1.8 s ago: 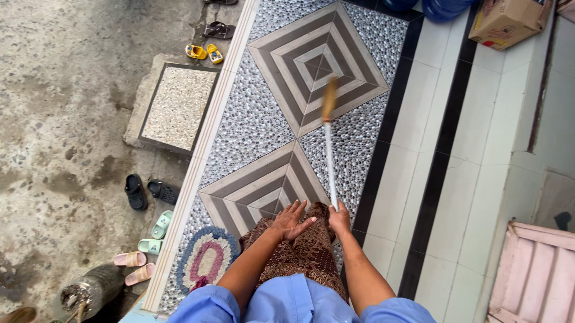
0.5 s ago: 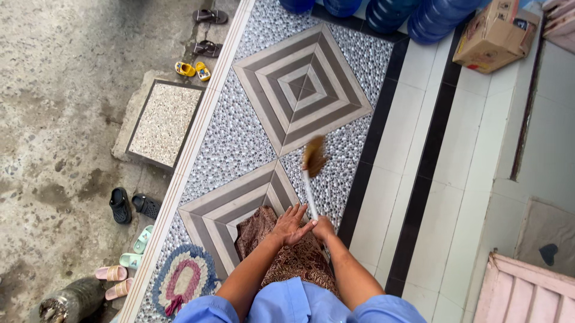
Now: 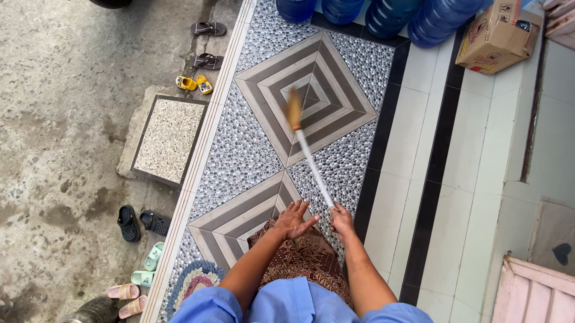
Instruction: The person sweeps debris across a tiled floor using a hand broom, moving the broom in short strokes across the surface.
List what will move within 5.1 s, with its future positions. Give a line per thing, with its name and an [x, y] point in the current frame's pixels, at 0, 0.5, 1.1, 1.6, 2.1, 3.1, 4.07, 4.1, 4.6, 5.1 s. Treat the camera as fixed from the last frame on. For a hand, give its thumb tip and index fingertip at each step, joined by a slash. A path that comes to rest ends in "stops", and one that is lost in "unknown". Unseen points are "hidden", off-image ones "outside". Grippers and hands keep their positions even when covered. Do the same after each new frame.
straw broom with white handle: [304, 144] [270, 158] [354, 132] [298, 146] [382, 135] [385, 122] [398, 135] [391, 135] [357, 96] [392, 120]
left hand: [319, 219]/[308, 200] [300, 215]/[289, 198] [339, 208]/[325, 191] [358, 206]/[342, 190] [362, 200]/[348, 185] [355, 170]/[343, 157] [414, 168]/[394, 158] [413, 168]/[394, 157] [410, 146]/[390, 137] [410, 144]/[392, 137]
right hand: [330, 207]/[331, 200] [296, 203]/[295, 198] [353, 194]/[357, 188] [342, 192]/[338, 186] [377, 190]/[378, 187] [370, 173]/[377, 171] [399, 173]/[399, 173] [396, 175]/[394, 175] [395, 157]/[396, 148] [395, 164]/[395, 159]

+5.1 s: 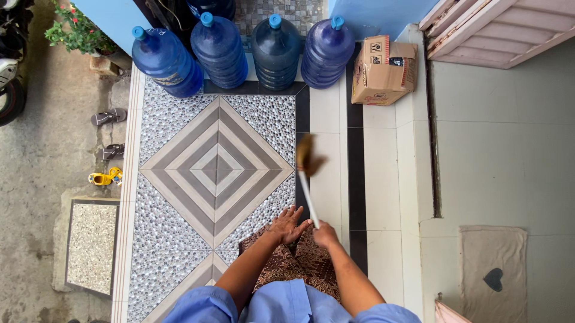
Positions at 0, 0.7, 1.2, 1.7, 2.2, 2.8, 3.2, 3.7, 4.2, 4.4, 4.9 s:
straw broom with white handle: [304, 179] [338, 149] [289, 158] [325, 140] [320, 121] [277, 111] [281, 100] [240, 121] [266, 143] [218, 149] [286, 155]
left hand: [312, 222]/[301, 207] [358, 216]/[341, 201] [346, 207]/[329, 194] [321, 189]/[305, 179] [316, 176]/[301, 169] [310, 159]/[292, 158] [306, 156]/[287, 156] [297, 165]/[280, 163] [272, 188]/[258, 182] [270, 192]/[256, 185] [288, 203]/[277, 194]
right hand: [315, 228]/[316, 219] [356, 209]/[359, 199] [349, 202]/[346, 196] [340, 178]/[341, 174] [347, 174]/[348, 168] [313, 140]/[310, 138] [312, 143]/[311, 138] [302, 144]/[301, 138] [291, 183]/[294, 182] [276, 176]/[276, 178] [312, 204]/[318, 200]

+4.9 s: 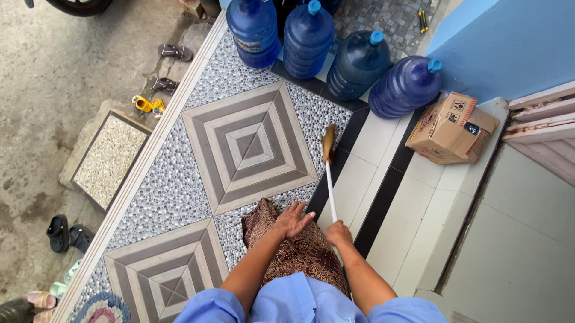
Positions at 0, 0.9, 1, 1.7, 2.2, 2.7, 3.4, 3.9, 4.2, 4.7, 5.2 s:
straw broom with white handle: [328, 170] [296, 202] [267, 201] [294, 209] [241, 184] [196, 202] [216, 201] [206, 159] [192, 178] [175, 157] [138, 186]
left hand: [313, 215]/[304, 201] [269, 242]/[266, 228] [265, 243]/[265, 229] [265, 261]/[262, 243] [243, 260]/[241, 241] [208, 257]/[208, 239] [203, 238]/[206, 223] [201, 232]/[203, 217] [176, 235]/[180, 223] [152, 234]/[161, 222] [133, 237]/[141, 225]
right hand: [330, 225]/[337, 225] [292, 250]/[298, 249] [273, 250]/[279, 244] [279, 261]/[289, 256] [264, 256]/[268, 245] [220, 251]/[222, 244] [220, 248]/[227, 245] [220, 233]/[228, 220] [202, 229]/[208, 222] [190, 237]/[200, 225] [153, 225]/[154, 229]

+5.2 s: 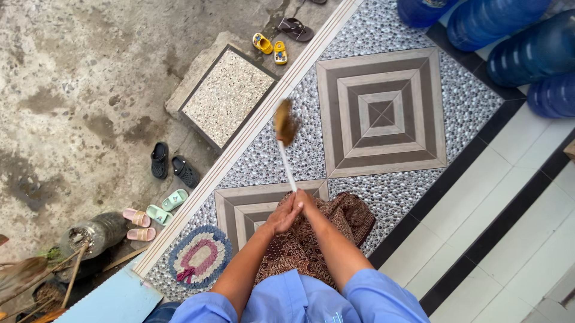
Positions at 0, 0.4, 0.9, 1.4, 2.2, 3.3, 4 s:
straw broom with white handle: [282, 148] [255, 115] [284, 189] [323, 180] [278, 180] [291, 237] [207, 279]
left hand: [302, 204]/[293, 191] [298, 195]/[285, 180] [311, 226]/[298, 209] [314, 257]/[300, 238] [275, 267]/[270, 250] [288, 282]/[281, 267] [259, 287]/[257, 275]
right hand: [295, 191]/[291, 194] [301, 202]/[302, 189] [306, 234]/[305, 229] [327, 249]/[334, 235] [299, 264]/[305, 248] [286, 287]/[289, 282] [266, 286]/[266, 279]

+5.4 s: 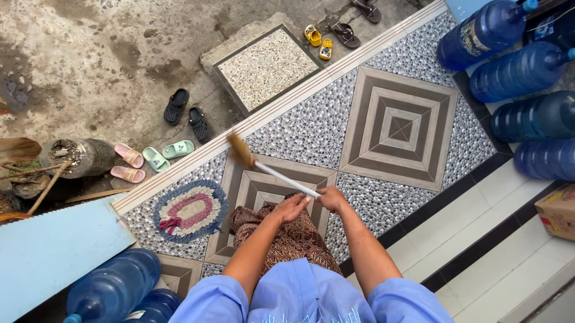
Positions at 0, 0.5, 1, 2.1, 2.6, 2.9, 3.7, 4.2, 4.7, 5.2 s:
straw broom with white handle: [264, 168] [317, 112] [297, 151] [276, 99] [384, 146] [340, 114] [359, 112] [361, 82] [358, 117] [400, 125]
left hand: [309, 199]/[300, 193] [307, 199]/[296, 194] [311, 191]/[304, 186] [305, 168]/[299, 167] [339, 171]/[328, 168] [344, 167]/[334, 159] [344, 138]/[334, 136] [353, 143]/[343, 138] [363, 160]/[348, 158] [383, 180]/[368, 172]
right hand: [318, 199]/[315, 194] [328, 185]/[333, 177] [295, 195]/[299, 193] [306, 166]/[305, 161] [344, 182]/[351, 184] [332, 161]/[333, 157] [339, 149]/[341, 151] [350, 149]/[355, 150] [348, 167]/[343, 166] [372, 196]/[376, 191]

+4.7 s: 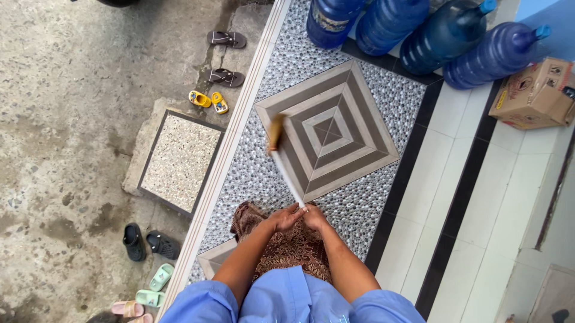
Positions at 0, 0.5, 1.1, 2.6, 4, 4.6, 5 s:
straw broom with white handle: [277, 159] [315, 138] [291, 159] [365, 191] [456, 201] [447, 163] [416, 181]
left hand: [306, 208]/[297, 201] [334, 213]/[320, 201] [321, 221]/[310, 212] [384, 265]/[371, 238] [437, 234]/[427, 211] [453, 240]/[442, 215] [449, 234]/[437, 201]
right hand: [302, 211]/[298, 209] [339, 218]/[340, 208] [325, 221]/[324, 212] [374, 245]/[374, 235] [437, 240]/[437, 234] [446, 235]/[446, 226] [426, 227]/[419, 221]

